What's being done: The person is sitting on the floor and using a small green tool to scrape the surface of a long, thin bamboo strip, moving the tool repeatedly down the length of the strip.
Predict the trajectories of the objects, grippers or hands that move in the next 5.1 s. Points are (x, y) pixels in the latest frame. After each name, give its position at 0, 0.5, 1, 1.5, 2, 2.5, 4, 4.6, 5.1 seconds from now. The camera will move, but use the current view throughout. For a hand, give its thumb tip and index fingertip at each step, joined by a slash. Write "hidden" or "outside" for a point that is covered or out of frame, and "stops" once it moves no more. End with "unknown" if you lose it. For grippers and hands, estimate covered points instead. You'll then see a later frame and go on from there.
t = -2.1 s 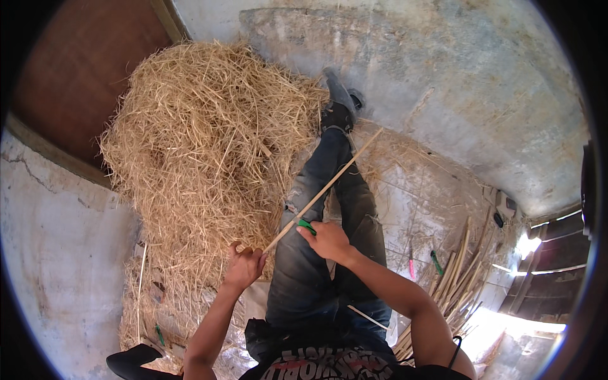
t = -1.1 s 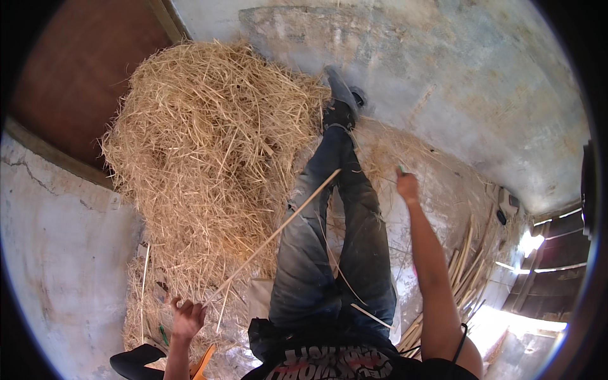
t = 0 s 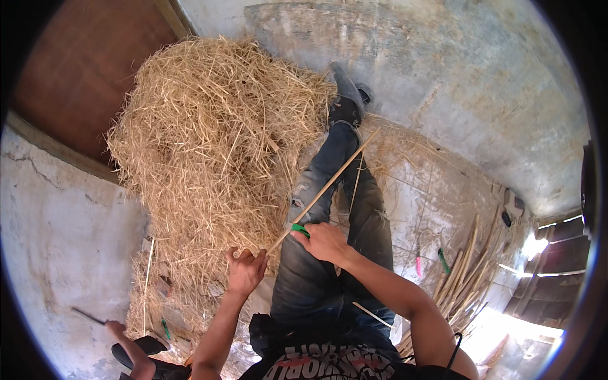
long thin bamboo strip: (313, 201) (297, 221) (278, 236) (288, 226) (320, 191) (301, 212) (326, 200) (290, 230) (295, 227)
small green utility knife: (300, 230) (307, 222) (325, 197) (412, 169) (317, 216) (334, 188) (310, 224) (362, 175) (375, 167)
left hand: (265, 260)/(262, 253) (236, 287)/(235, 280) (211, 308)/(209, 302) (229, 297)/(229, 293) (269, 251)/(269, 250) (241, 274)/(241, 275) (262, 254)/(257, 255) (218, 290)/(212, 294) (224, 288)/(221, 291)
right hand: (294, 234)/(310, 237) (301, 226)/(317, 231) (334, 202)/(339, 201) (405, 166)/(407, 177) (311, 221)/(325, 224) (330, 191)/(341, 197) (305, 228)/(320, 231) (367, 173)/(371, 186) (367, 161)/(363, 171)

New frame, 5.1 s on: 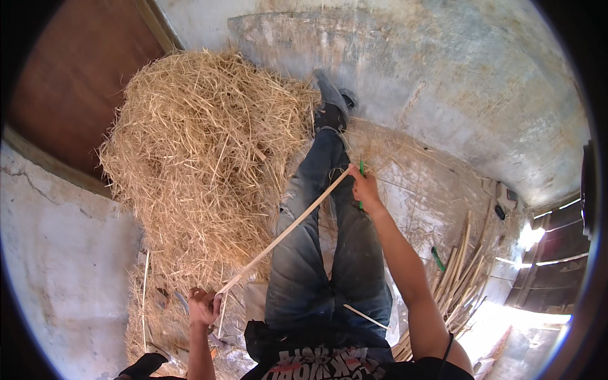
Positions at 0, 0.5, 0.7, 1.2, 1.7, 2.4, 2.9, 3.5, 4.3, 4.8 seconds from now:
long thin bamboo strip: (285, 234) (277, 240) (277, 244) (279, 244) (279, 246) (235, 287) (227, 265) (269, 256) (244, 281) (206, 294)
small green utility knife: (362, 171) (341, 189) (329, 198) (305, 231) (304, 232) (336, 198) (354, 212) (337, 211) (304, 235) (366, 193)
left hand: (219, 296)/(216, 299) (241, 273)/(238, 273) (266, 258)/(263, 253) (279, 249)/(275, 246) (281, 250)/(277, 245) (221, 309)/(219, 303) (217, 292)/(212, 285) (269, 262)/(266, 256) (236, 294)/(233, 288) (195, 317)/(190, 313)
right hand: (353, 165)/(350, 176) (327, 185)/(324, 194) (315, 200)/(320, 207) (297, 234)/(315, 240) (297, 235)/(315, 239) (326, 198)/(334, 212) (348, 192)/(344, 207) (333, 220)/(342, 221) (296, 240)/(305, 237) (351, 195)/(357, 200)

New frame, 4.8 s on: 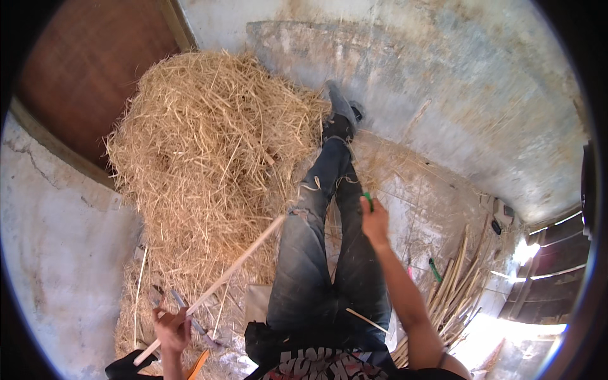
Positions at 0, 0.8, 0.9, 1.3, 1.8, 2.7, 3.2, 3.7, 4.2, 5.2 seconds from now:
long thin bamboo strip: (207, 294) (289, 244) (289, 245) (286, 244) (286, 244) (225, 295) (284, 255) (283, 252) (226, 311) (284, 254)
small green utility knife: (369, 201) (357, 190) (348, 198) (310, 238) (303, 244) (374, 182) (322, 232) (304, 246) (365, 195) (301, 249)
left hand: (194, 316)/(189, 312) (274, 262)/(271, 256) (277, 260)/(274, 254) (288, 247)/(284, 246) (286, 247)/(281, 249) (213, 316)/(211, 314) (283, 258)/(277, 259) (285, 256)/(279, 256) (215, 329)/(213, 325) (284, 256)/(277, 263)
right hand: (355, 202)/(360, 208) (342, 185)/(339, 193) (333, 195)/(332, 203) (303, 241)/(318, 245) (296, 248)/(312, 253) (365, 179)/(366, 197) (316, 234)/(327, 239) (297, 249)/(313, 254) (357, 194)/(359, 204) (294, 253)/(309, 257)

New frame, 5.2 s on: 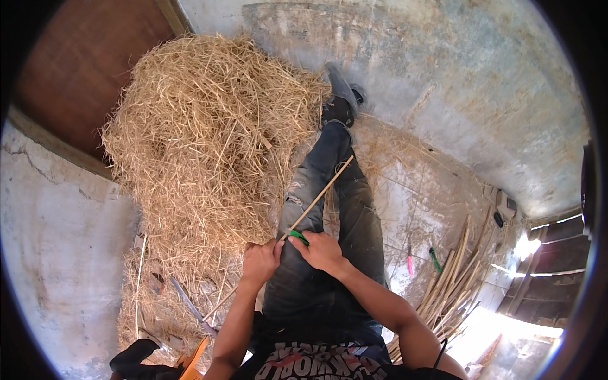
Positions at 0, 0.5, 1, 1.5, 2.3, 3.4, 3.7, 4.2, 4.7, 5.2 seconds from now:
long thin bamboo strip: (281, 241) (248, 271) (260, 254) (275, 244) (243, 276) (274, 254) (277, 245) (243, 280) (247, 278) (269, 252)
small green utility knife: (299, 237) (307, 223) (352, 185) (318, 212) (319, 211) (314, 224) (301, 234) (302, 232) (331, 198) (315, 214)
left hand: (282, 243)/(274, 250) (243, 280)/(235, 286) (239, 283)/(235, 287) (267, 257)/(261, 262) (225, 296)/(219, 301) (265, 267)/(259, 272) (276, 251)/(268, 256) (235, 291)/(227, 296) (226, 305)/(221, 309) (256, 272)/(250, 276)
right hand: (292, 240)/(307, 244) (305, 223)/(316, 227) (342, 181)/(341, 189) (307, 216)/(316, 218) (318, 213)/(328, 223) (304, 228)/(315, 228) (294, 238)/(310, 242) (298, 229)/(311, 238) (319, 197)/(317, 208) (303, 219)/(312, 222)

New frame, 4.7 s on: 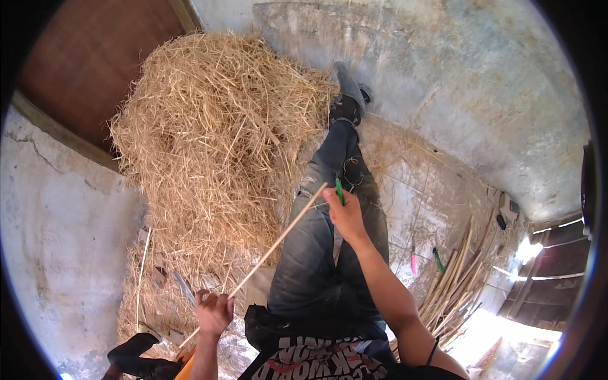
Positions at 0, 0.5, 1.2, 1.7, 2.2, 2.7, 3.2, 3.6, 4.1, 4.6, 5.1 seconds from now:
long thin bamboo strip: (253, 271) (276, 245) (269, 248) (235, 295) (273, 252) (276, 251) (263, 261) (236, 284) (259, 274) (271, 275) (267, 275)
small green utility knife: (339, 192) (323, 208) (299, 235) (368, 187) (356, 183) (333, 206) (318, 222) (355, 198) (338, 202) (336, 216) (331, 226)
left hand: (230, 298)/(225, 302) (262, 265)/(256, 269) (261, 261)/(257, 254) (220, 314)/(217, 309) (244, 284)/(242, 275) (258, 273)/(256, 265) (249, 278)/(246, 271) (219, 303)/(215, 297) (239, 300)/(236, 293) (255, 293)/(256, 293) (252, 293)/(251, 293)
right hand: (327, 190)/(324, 202) (311, 212)/(319, 216) (292, 238)/(310, 242) (359, 188)/(358, 199) (336, 182)/(331, 191) (319, 209)/(325, 211) (313, 222)/(325, 230) (352, 199)/(351, 212) (322, 203)/(321, 212) (318, 219)/(322, 225) (327, 226)/(341, 235)

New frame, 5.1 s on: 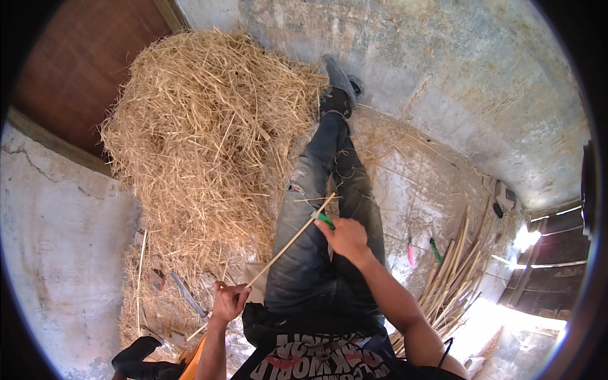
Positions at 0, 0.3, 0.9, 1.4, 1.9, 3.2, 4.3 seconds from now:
long thin bamboo strip: (262, 272) (256, 278) (271, 264) (273, 255) (277, 246) (300, 223) (258, 278)
small green utility knife: (325, 220) (368, 185) (333, 209) (333, 200) (344, 190) (303, 232) (327, 213)
left hand: (248, 291)/(247, 291) (245, 295)/(243, 297) (257, 283)/(255, 279) (263, 273)/(259, 276) (226, 303)/(220, 297) (281, 247)/(277, 241) (199, 333)/(199, 328)
right hand: (320, 220)/(336, 229) (357, 186)/(360, 200) (314, 211)/(318, 212) (337, 202)/(335, 208) (347, 190)/(348, 196) (297, 234)/(310, 241) (321, 214)/(326, 221)

